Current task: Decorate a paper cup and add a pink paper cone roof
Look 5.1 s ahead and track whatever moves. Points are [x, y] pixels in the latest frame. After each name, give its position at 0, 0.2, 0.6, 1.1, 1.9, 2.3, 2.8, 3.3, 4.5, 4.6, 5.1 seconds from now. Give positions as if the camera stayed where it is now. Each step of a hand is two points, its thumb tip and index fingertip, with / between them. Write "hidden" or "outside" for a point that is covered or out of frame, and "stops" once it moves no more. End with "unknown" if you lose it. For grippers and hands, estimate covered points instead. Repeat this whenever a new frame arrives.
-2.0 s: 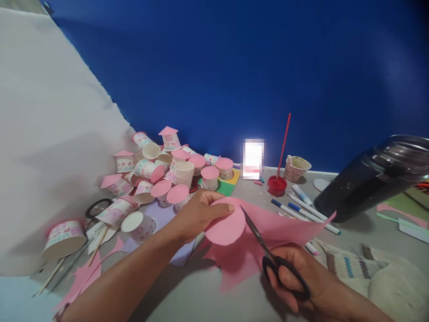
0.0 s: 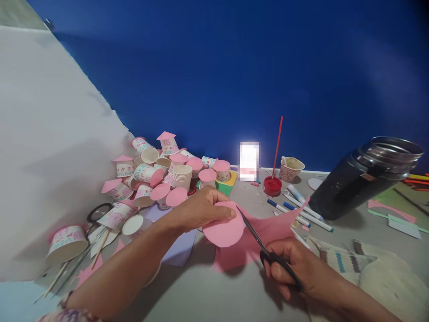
black-handled scissors: [264, 249] [264, 250] [263, 250] [262, 253] [261, 254] [260, 255] [260, 257] [260, 262] [272, 229] [277, 222] [272, 224]
pink paper circle: [224, 224] [223, 226] [221, 228] [221, 234] [220, 235] [220, 237] [218, 240] [216, 244] [249, 245] [252, 236] [249, 247]
large pink paper sheet: [260, 234] [259, 238] [257, 241] [259, 241] [258, 241] [258, 241] [257, 243] [255, 247] [248, 221] stops
left hand: [236, 215]/[216, 219] [235, 217]/[216, 221] [232, 221]/[212, 221] [234, 225]/[212, 225] [229, 224]/[212, 229] [230, 228]/[210, 228] [228, 231]/[208, 228] [228, 236]/[208, 232] [249, 227]/[246, 246] [242, 219]/[248, 237] [246, 248]/[239, 252]
right hand: [262, 267]/[273, 279] [262, 271]/[273, 281] [261, 274]/[277, 282] [260, 276]/[276, 283] [260, 275]/[274, 284] [259, 279]/[274, 286] [258, 285]/[273, 289] [258, 288]/[275, 294] [256, 249]/[261, 240] [258, 241]/[267, 237] [257, 243]/[264, 237]

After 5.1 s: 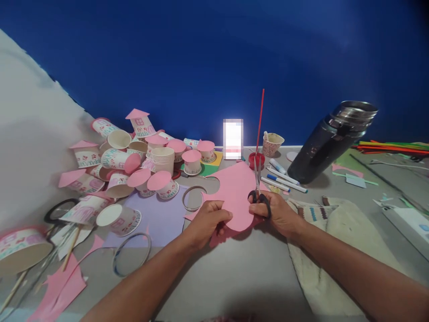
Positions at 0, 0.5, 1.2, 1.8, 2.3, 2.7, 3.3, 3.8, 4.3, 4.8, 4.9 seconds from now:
black-handled scissors: [257, 191] [262, 186] [250, 193] [245, 203] [243, 205] [241, 211] [241, 212] [241, 213] [247, 198] [257, 194] [252, 196]
pink paper circle: [238, 214] [246, 217] [220, 201] [219, 205] [213, 197] [214, 202] [214, 202] [213, 203] [219, 206] [238, 212] [236, 210]
left hand: [235, 215]/[229, 220] [251, 229]/[244, 231] [229, 200]/[227, 196] [225, 204]/[225, 195] [223, 195]/[217, 191] [223, 200]/[222, 195] [224, 200]/[223, 194] [224, 200]/[223, 195] [230, 206]/[230, 200] [238, 213]/[233, 213] [235, 207]/[230, 209]
right hand: [246, 208]/[250, 204] [248, 203]/[252, 198] [253, 194]/[245, 213] [249, 208]/[245, 226] [248, 208]/[242, 228] [243, 219]/[245, 235] [244, 220]/[248, 236] [241, 222]/[248, 236] [242, 210]/[248, 220] [242, 214]/[245, 208] [240, 217]/[243, 211]

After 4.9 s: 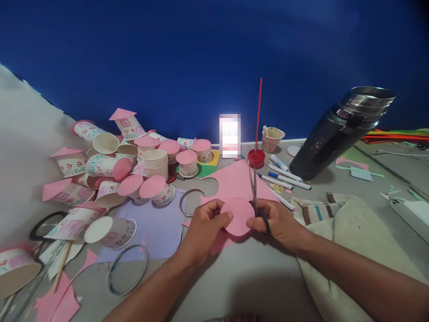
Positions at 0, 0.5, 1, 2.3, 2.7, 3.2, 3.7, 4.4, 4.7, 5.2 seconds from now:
black-handled scissors: [255, 200] [255, 200] [246, 221] [246, 223] [254, 199] [263, 193] [265, 195] [258, 201] [258, 201] [256, 204]
pink paper circle: [237, 217] [236, 227] [220, 221] [219, 221] [231, 231] [245, 220] [240, 213] [242, 217] [242, 217] [243, 221]
left hand: [236, 215]/[231, 216] [239, 217]/[233, 219] [226, 210]/[219, 209] [225, 210]/[216, 213] [238, 219]/[229, 222] [237, 235]/[245, 203] [239, 215]/[239, 223] [247, 218]/[241, 222] [247, 219]/[243, 222] [249, 222]/[243, 226]
right hand: [243, 226]/[246, 217] [242, 225]/[248, 216] [249, 234]/[255, 243] [243, 241]/[256, 245] [242, 229]/[244, 219] [250, 211]/[254, 205] [249, 218]/[249, 203] [249, 220]/[249, 212] [249, 220]/[249, 212] [249, 223]/[251, 218]

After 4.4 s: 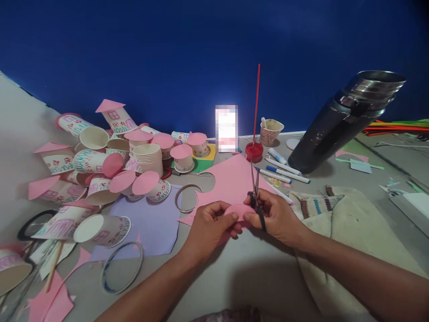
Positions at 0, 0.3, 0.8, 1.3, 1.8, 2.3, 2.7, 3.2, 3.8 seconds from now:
black-handled scissors: [255, 196] [255, 196] [254, 199] [254, 202] [249, 200] [249, 204] [249, 203] [254, 197] [258, 218]
pink paper circle: [239, 213] [239, 213] [241, 216] [239, 220] [236, 215] [236, 217] [236, 216] [234, 214] [236, 205]
left hand: [244, 214]/[238, 217] [245, 215]/[241, 218] [246, 218]/[240, 221] [253, 223]/[245, 229] [241, 222]/[241, 225] [241, 224]/[231, 216] [245, 223]/[232, 206] [239, 219]/[228, 204] [238, 205]/[234, 213]
right hand: [246, 216]/[246, 208] [247, 216]/[247, 207] [247, 218]/[249, 213] [246, 223]/[248, 216] [244, 223]/[247, 213] [245, 226]/[251, 217] [245, 224]/[252, 216] [247, 217]/[248, 205] [260, 213]/[254, 213]

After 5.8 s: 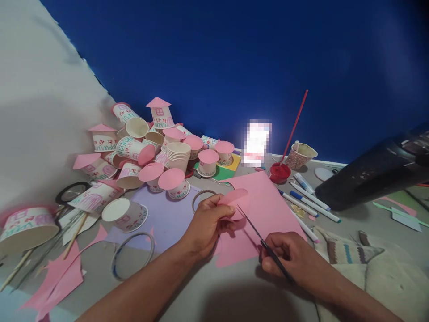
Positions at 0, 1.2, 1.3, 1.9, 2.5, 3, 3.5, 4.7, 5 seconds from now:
black-handled scissors: [263, 241] [261, 244] [260, 243] [261, 245] [261, 246] [261, 247] [264, 246] [242, 227] [277, 229]
pink paper circle: [233, 203] [236, 206] [236, 206] [237, 207] [237, 208] [237, 208] [237, 207] [272, 248] [253, 225]
left hand: [239, 209]/[232, 209] [240, 206]/[238, 206] [240, 206]/[237, 208] [239, 207]/[239, 205] [239, 209]/[239, 207] [239, 208]/[239, 207] [237, 209]/[236, 209] [278, 249]/[273, 249] [258, 230]/[252, 236]
right hand: [261, 266]/[276, 265] [258, 264]/[275, 269] [258, 264]/[276, 269] [258, 266]/[274, 272] [261, 267]/[274, 275] [257, 270]/[273, 274] [256, 264]/[277, 267] [264, 249]/[258, 244] [269, 227]/[263, 220]

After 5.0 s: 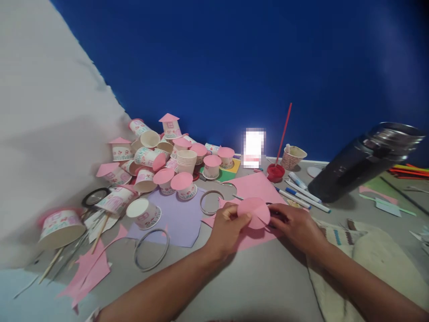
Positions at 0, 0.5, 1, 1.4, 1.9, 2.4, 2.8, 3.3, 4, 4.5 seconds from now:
black-handled scissors: [273, 215] [269, 217] [270, 205] stops
pink paper circle: [254, 213] [251, 207] [256, 223] [260, 224] [257, 230] [260, 234] [257, 231] [264, 238] [264, 222] [262, 221]
left hand: [258, 216]/[253, 223] [260, 215]/[251, 210] [256, 212]/[251, 213] [256, 217]/[252, 222] [259, 220]/[261, 223] [261, 224]/[260, 227] [256, 222]/[250, 227] [265, 225]/[261, 232] [258, 225]/[266, 226] [259, 225]/[267, 226]
right hand: [269, 218]/[263, 213] [269, 219]/[264, 215] [265, 228]/[271, 232] [266, 217]/[266, 218] [263, 224]/[263, 229] [265, 222]/[261, 226] [262, 223]/[260, 223] [266, 225]/[266, 232] [271, 229]/[270, 226] [272, 225]/[269, 228]

